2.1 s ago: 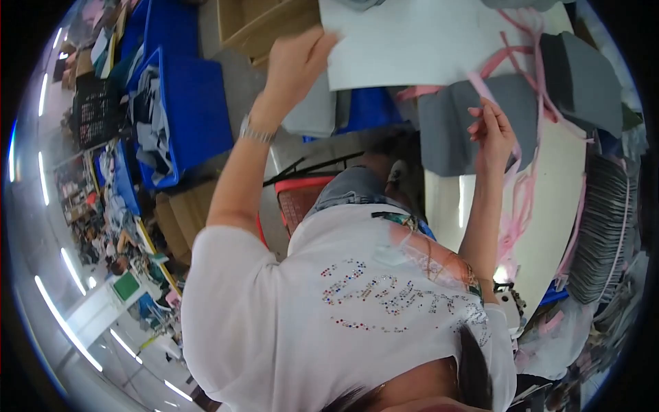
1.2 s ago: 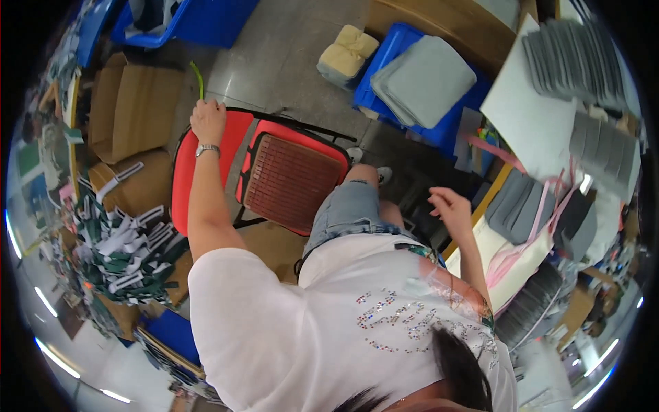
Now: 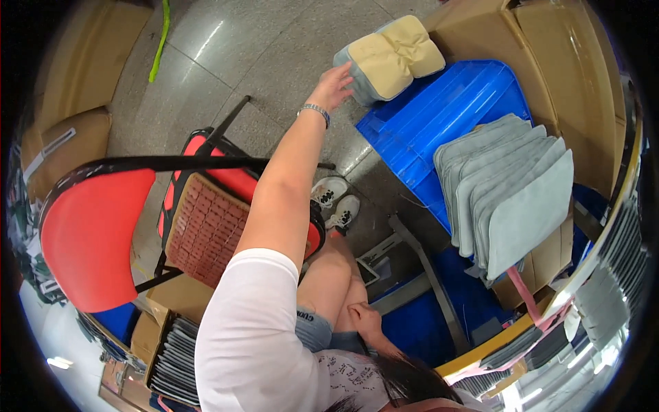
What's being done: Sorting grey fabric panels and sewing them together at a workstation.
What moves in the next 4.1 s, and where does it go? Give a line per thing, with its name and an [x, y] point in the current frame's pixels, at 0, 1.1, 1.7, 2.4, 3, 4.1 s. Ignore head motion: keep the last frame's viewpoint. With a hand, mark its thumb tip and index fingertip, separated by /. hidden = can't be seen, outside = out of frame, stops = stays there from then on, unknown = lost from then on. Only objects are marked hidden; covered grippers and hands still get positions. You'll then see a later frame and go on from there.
grey fabric bundle with yellow wrap: [389, 61] [397, 56] [433, 52] [394, 58] stops
left hand: [351, 63]/[346, 67] [378, 48]/[361, 43] [299, 13]/outside [326, 57]/[319, 59] [289, 147]/[287, 146] [399, 222]/[397, 208]
right hand: [351, 310]/[351, 308] [348, 307]/[347, 304] [369, 293]/[367, 284] [352, 299]/[349, 295] unknown

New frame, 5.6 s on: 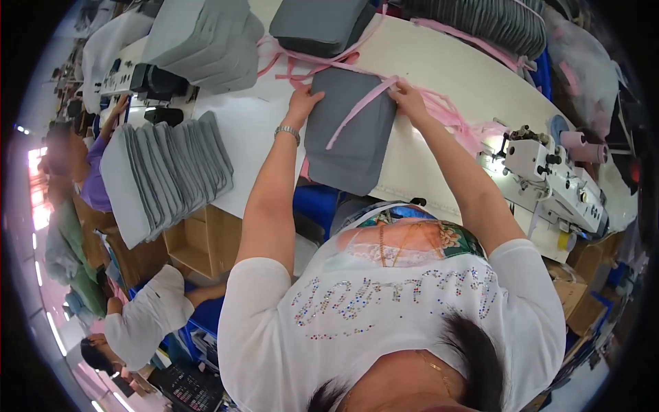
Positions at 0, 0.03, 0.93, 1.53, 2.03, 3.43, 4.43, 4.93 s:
stack of dark grey panels: [349, 129] [349, 128] [358, 115] [356, 96] stops
pink fabric strip: [362, 105] [363, 105] [390, 100] [390, 100] [390, 100] [390, 100] [390, 100] hidden
stack of light grey panels: [177, 26] [177, 26] [177, 26] [177, 26] [182, 18] [184, 20] [185, 39] [386, 115]
left hand: [324, 94]/[317, 90] [325, 95]/[319, 90] [343, 137]/[320, 119] [292, 91]/[286, 80] [207, 49]/[186, 23] [195, 55]/[197, 16] [159, 96]/[119, 70] [379, 156]/[375, 135]
right hand: [388, 96]/[391, 90] [387, 92]/[390, 88] [380, 133]/[392, 125] [409, 122]/[409, 122] [414, 129]/[408, 129] [412, 130]/[407, 131] [406, 109]/[396, 87] [403, 124]/[410, 95]

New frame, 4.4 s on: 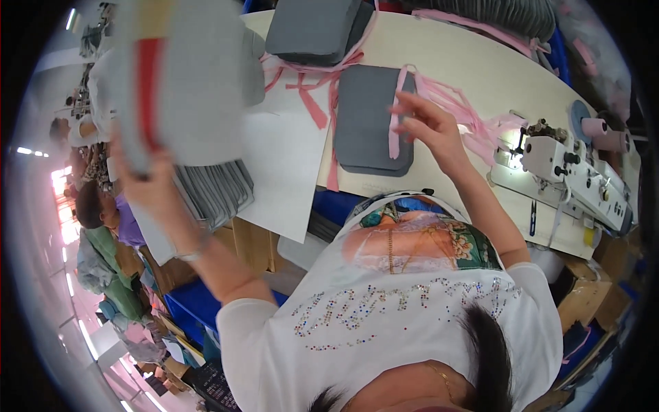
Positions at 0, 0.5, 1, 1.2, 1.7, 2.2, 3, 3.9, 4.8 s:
stack of light grey panels: [175, 82] [389, 128] stops
left hand: [161, 143]/[119, 125] [386, 169]/[382, 147] [382, 146]/[378, 141] [376, 147]/[375, 142] [374, 154]/[371, 141] [394, 161]/[379, 147] [392, 160]/[377, 146] [381, 154]/[374, 144] [389, 155]/[379, 142]
right hand: [409, 119]/[398, 94] [409, 134]/[415, 100] [411, 134]/[412, 106] [412, 135]/[413, 107] stops

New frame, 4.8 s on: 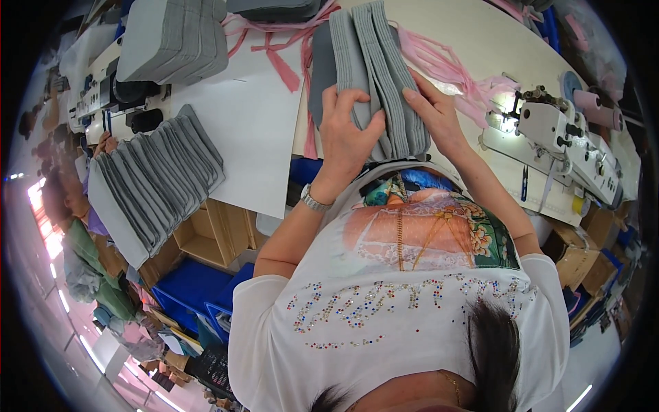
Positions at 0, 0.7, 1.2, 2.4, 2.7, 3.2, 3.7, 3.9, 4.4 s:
left hand: [378, 115]/[366, 101] [381, 113]/[367, 99] [382, 118]/[370, 95] [382, 116]/[370, 101] [391, 120]/[371, 103] [373, 117]/[373, 99] [395, 121]/[373, 102] [387, 119]/[373, 101] [382, 120]/[372, 101]

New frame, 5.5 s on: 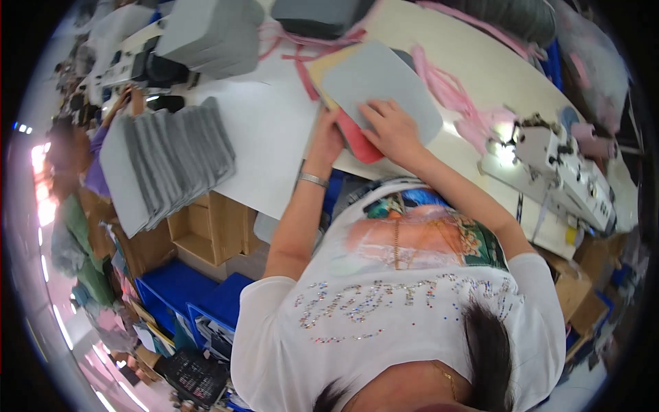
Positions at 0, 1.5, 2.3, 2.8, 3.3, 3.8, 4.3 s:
stack of light grey panels: [360, 105] [280, 150] stops
stack of light grey panels: [193, 26] [193, 26] [210, 13] [206, 12] [160, 26] [403, 108] [406, 111]
single light grey panel: [389, 88] [428, 121] [433, 128] [440, 131] [450, 135] [459, 127] [459, 127]
left hand: [339, 109]/[343, 97] [285, 124]/[270, 106] [231, 32]/[217, 4] [220, 27]/[209, 1] [152, 43]/[134, 34] [394, 134]/[382, 102] [395, 119]/[389, 114]
right hand: [372, 130]/[367, 106] [444, 114]/[434, 96] [456, 129]/[450, 117] [464, 132]/[463, 115] [472, 143]/[477, 120] [412, 112]/[416, 87] [419, 113]/[420, 91]

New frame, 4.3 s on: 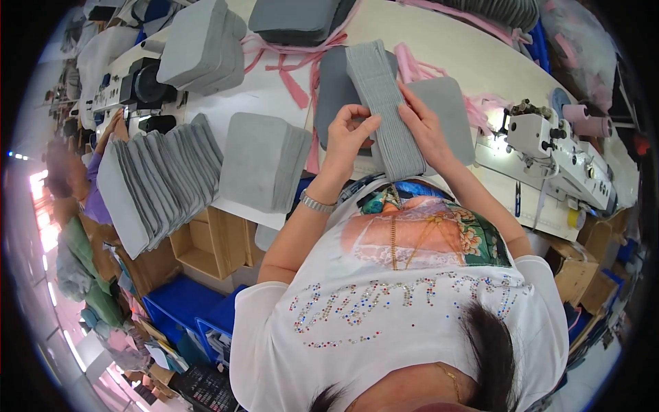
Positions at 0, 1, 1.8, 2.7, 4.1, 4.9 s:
left hand: [375, 117]/[369, 113] [378, 125]/[365, 120] [378, 124]/[367, 116] [384, 126]/[368, 116] [377, 127]/[373, 115] [382, 129]/[378, 112]

